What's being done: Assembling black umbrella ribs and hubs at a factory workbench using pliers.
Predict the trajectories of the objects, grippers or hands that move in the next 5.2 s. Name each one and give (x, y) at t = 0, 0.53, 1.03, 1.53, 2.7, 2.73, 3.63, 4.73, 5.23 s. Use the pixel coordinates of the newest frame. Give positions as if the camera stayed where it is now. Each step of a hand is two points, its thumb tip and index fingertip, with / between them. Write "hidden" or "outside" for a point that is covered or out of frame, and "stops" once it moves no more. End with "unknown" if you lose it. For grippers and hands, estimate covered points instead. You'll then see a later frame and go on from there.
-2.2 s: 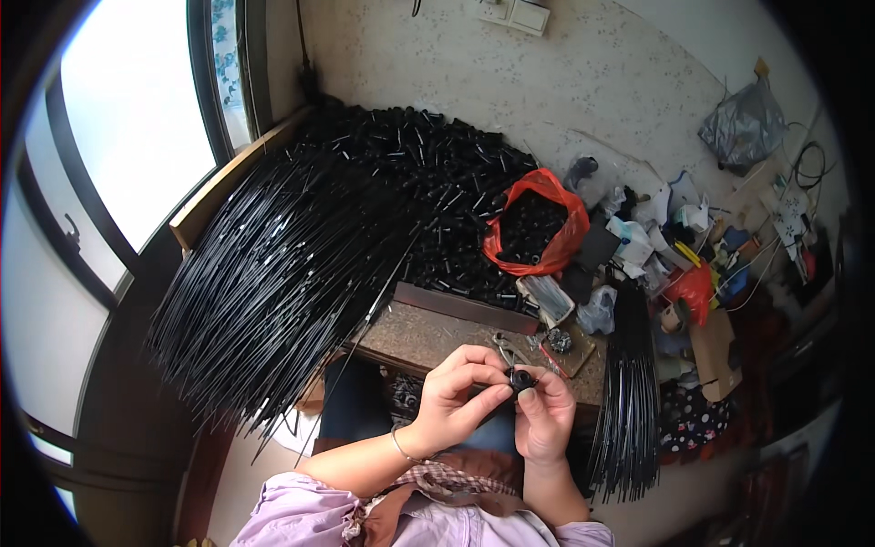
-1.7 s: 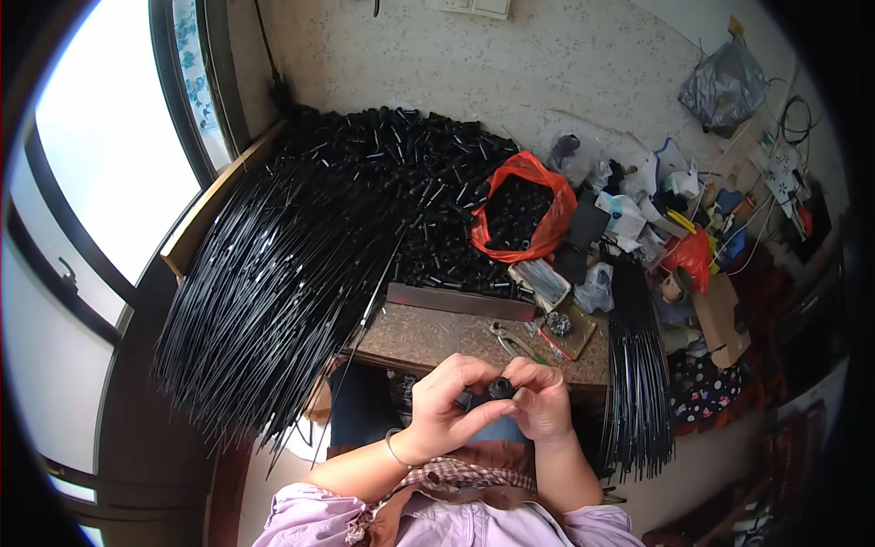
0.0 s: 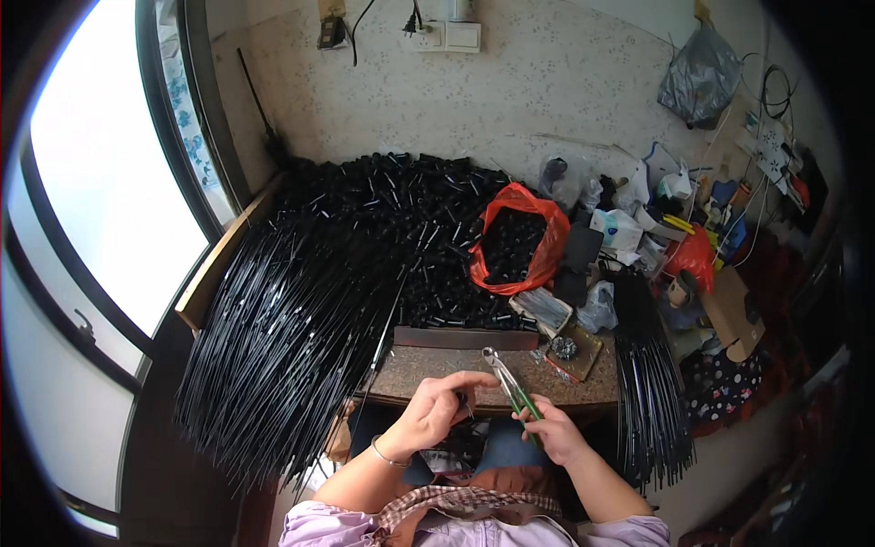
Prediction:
green-handled pliers: (511, 387) (481, 425) (495, 403) (499, 419) (498, 413) (507, 399) (579, 316) (614, 326) (546, 337)
black umbrella rib assembly with hub: (459, 399) (410, 405) (403, 388) (416, 387) (456, 385) (452, 383) (467, 395) (485, 385) (466, 392)
left hand: (460, 390)/(493, 388) (396, 377)/(432, 362) (433, 377)/(439, 354) (468, 422)/(448, 353) (505, 385)/(489, 358) (502, 386)/(485, 356) (507, 403)/(497, 372) (526, 409)/(511, 346) (510, 408)/(504, 355)
right hand: (520, 433)/(519, 421) (530, 460)/(528, 448) (508, 443)/(510, 425) (529, 439)/(522, 426) (496, 453)/(496, 448) (507, 433)/(508, 426) (571, 344)/(579, 340) (551, 356)/(566, 352) (564, 356)/(569, 343)

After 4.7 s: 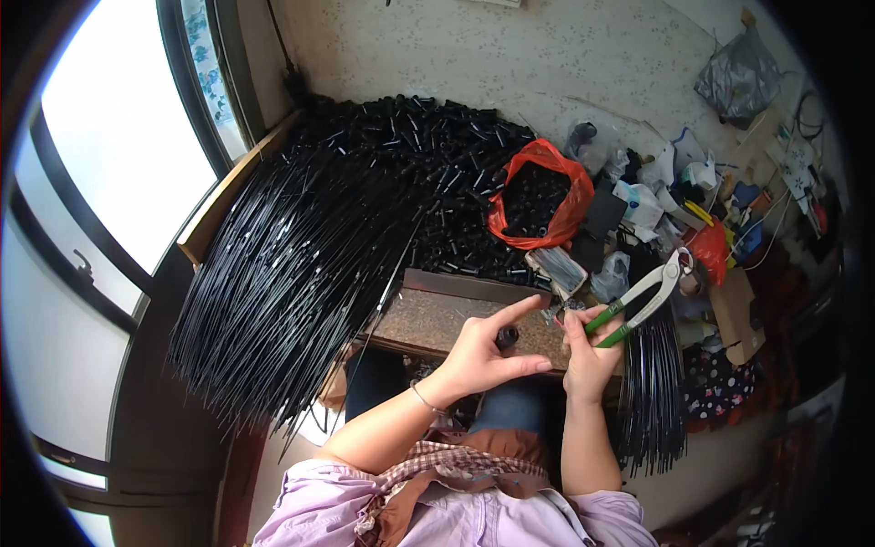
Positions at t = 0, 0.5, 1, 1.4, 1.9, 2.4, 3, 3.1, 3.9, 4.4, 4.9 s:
green-handled pliers: (640, 299) (564, 301) (617, 293) (595, 308) (586, 302) (512, 406) (515, 382) (505, 382) (499, 386) (527, 337) (528, 334)
black umbrella rib assembly with hub: (506, 338) (485, 343) (514, 340) (502, 356) (484, 361) (456, 340) (449, 330) (446, 335) (444, 338) (434, 342) (373, 304)
left hand: (546, 370)/(539, 300) (528, 367)/(529, 309) (550, 361)/(544, 302) (547, 380)/(528, 302) (523, 386)/(517, 303) (504, 361)/(494, 323) (504, 342)/(485, 311) (504, 345)/(481, 314) (502, 344)/(476, 330) (464, 333)/(478, 324) (388, 326)/(413, 271)
right hand: (574, 319)/(589, 318) (578, 325)/(585, 312) (568, 322)/(577, 314) (526, 359)/(542, 342) (532, 366)/(543, 359) (522, 434)/(498, 402) (513, 418)/(514, 374) (505, 419)/(505, 375) (499, 418)/(499, 378) (533, 363)/(550, 350) (526, 369)/(548, 339)

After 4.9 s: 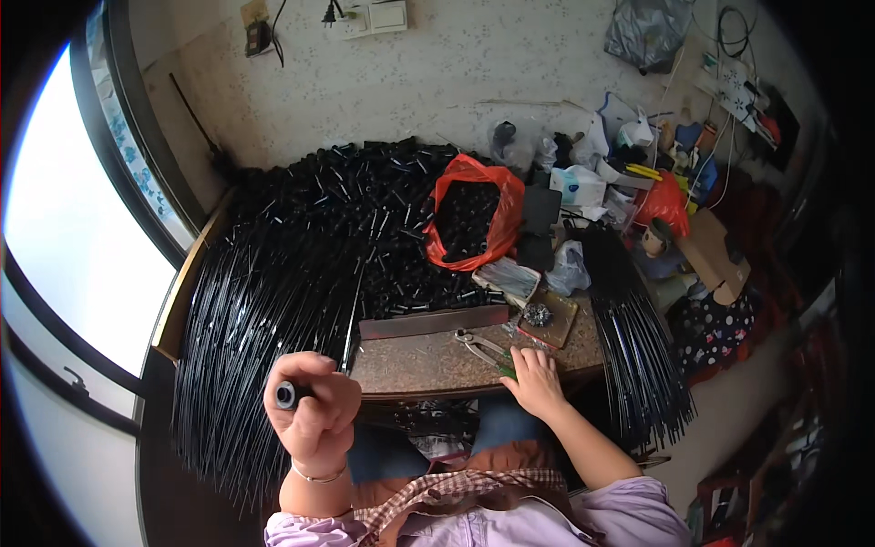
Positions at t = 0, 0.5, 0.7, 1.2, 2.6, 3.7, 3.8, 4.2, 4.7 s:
black umbrella rib assembly with hub: (288, 394) (653, 272) (649, 283) hidden hidden hidden hidden hidden hidden
bunch of black umbrella ribs: hidden hidden hidden (237, 344) (403, 223) (434, 272) (438, 273) (412, 273) (476, 390)
left hand: (303, 411)/(318, 353) (371, 396)/(391, 360) (345, 369)/(343, 350) (245, 361)/(245, 358) (423, 252)/(416, 251) (207, 317)/(210, 327) (218, 290)/(224, 302) (423, 273)/(444, 275) (484, 419)/(486, 412)
right hand: (500, 386)/(512, 350) (664, 315)/(673, 299) (678, 332)/(687, 322) (641, 329)/(649, 322) (516, 371)/(511, 358) (469, 362)/(460, 345) (471, 360)/(462, 347) (456, 397)/(458, 358) (482, 310)/(441, 342)

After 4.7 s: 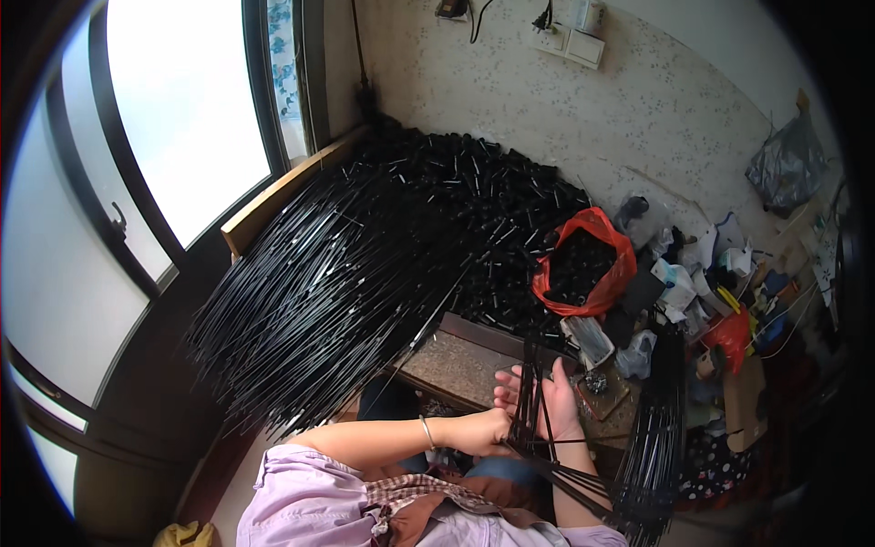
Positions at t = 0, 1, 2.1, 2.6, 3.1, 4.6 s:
bunch of black umbrella ribs: (528, 424) (503, 394) (516, 375) (521, 356) (519, 368) (510, 369)
short metal wire: hidden hidden hidden hidden (569, 376) (556, 391)
left hand: (523, 453)/(528, 448) (487, 437)/(500, 432) (528, 422)/(538, 410) (540, 415)/(554, 404) (550, 384)/(556, 376) (547, 412)/(557, 393)
right hand: (567, 357)/(517, 367) (542, 337)/(516, 340) (527, 420)/(518, 375) (585, 346)/(586, 344) (577, 384)/(576, 371) (569, 393)/(567, 381)

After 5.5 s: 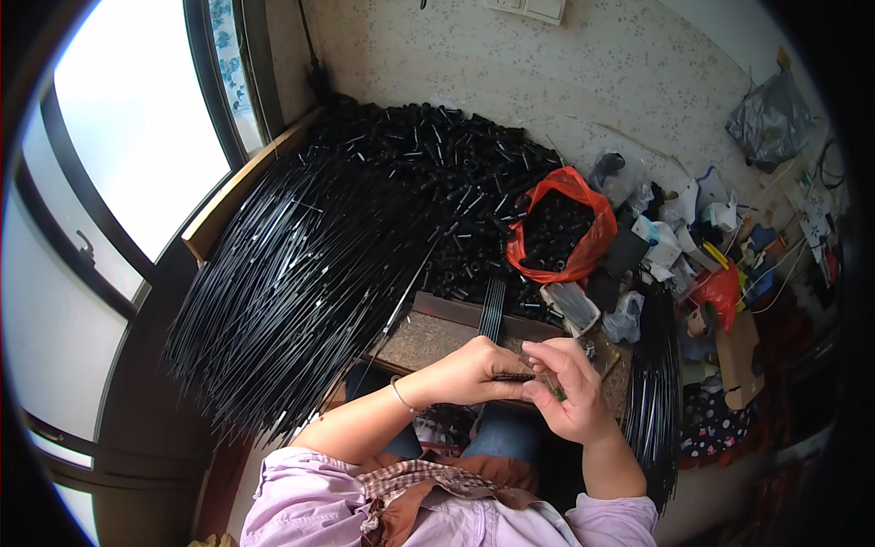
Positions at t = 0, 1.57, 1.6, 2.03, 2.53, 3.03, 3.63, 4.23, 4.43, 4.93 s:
bunch of black umbrella ribs: (483, 356) (464, 394) stops
short metal wire: hidden (515, 307) (505, 308) (488, 318) (506, 316) (501, 316) (495, 311) (510, 317) (506, 312) hidden
left hand: (522, 400)/(532, 377) (451, 423)/(480, 371) stops
right hand: (531, 380)/(526, 361) (525, 308)/(525, 305) (521, 312)/(520, 308) (500, 328)/(497, 320) (520, 323)/(515, 319) (514, 324)/(509, 319) (507, 318)/(505, 311) (529, 323)/(522, 318) (516, 318)/(512, 314) (571, 312)/(574, 310)

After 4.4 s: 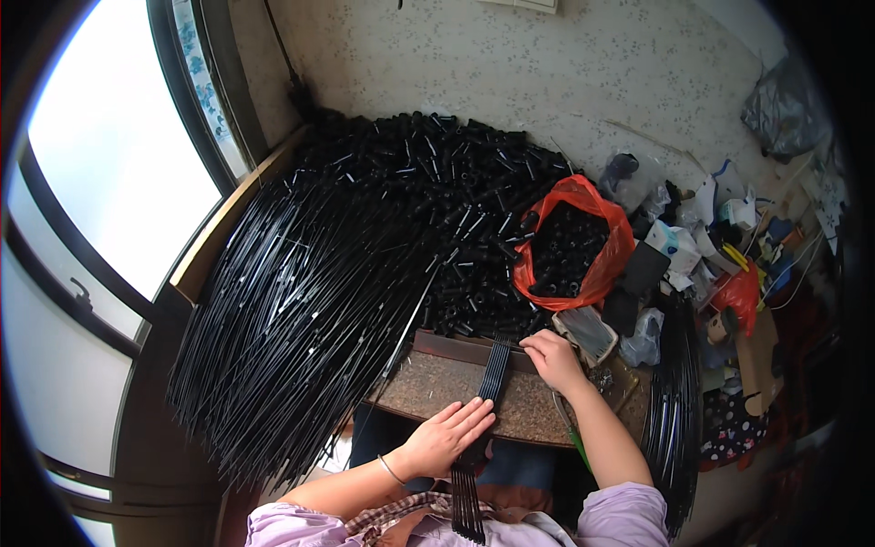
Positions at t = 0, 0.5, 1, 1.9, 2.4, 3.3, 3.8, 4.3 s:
bunch of black umbrella ribs: (477, 435) (478, 435) (475, 439) (474, 439) (479, 436) (585, 542) (479, 424) (516, 422)
left hand: (460, 459)/(492, 413) (462, 465)/(492, 415) (466, 472)/(489, 422) (456, 471)/(490, 421) (467, 476)/(493, 421) (503, 501)/(514, 481) (447, 416)/(481, 412) (532, 437)/(537, 390)
right hand: (528, 349)/(523, 345) (587, 336)/(590, 334) (534, 354)/(526, 349) (532, 348)/(531, 339) (517, 351)/(514, 337) unknown

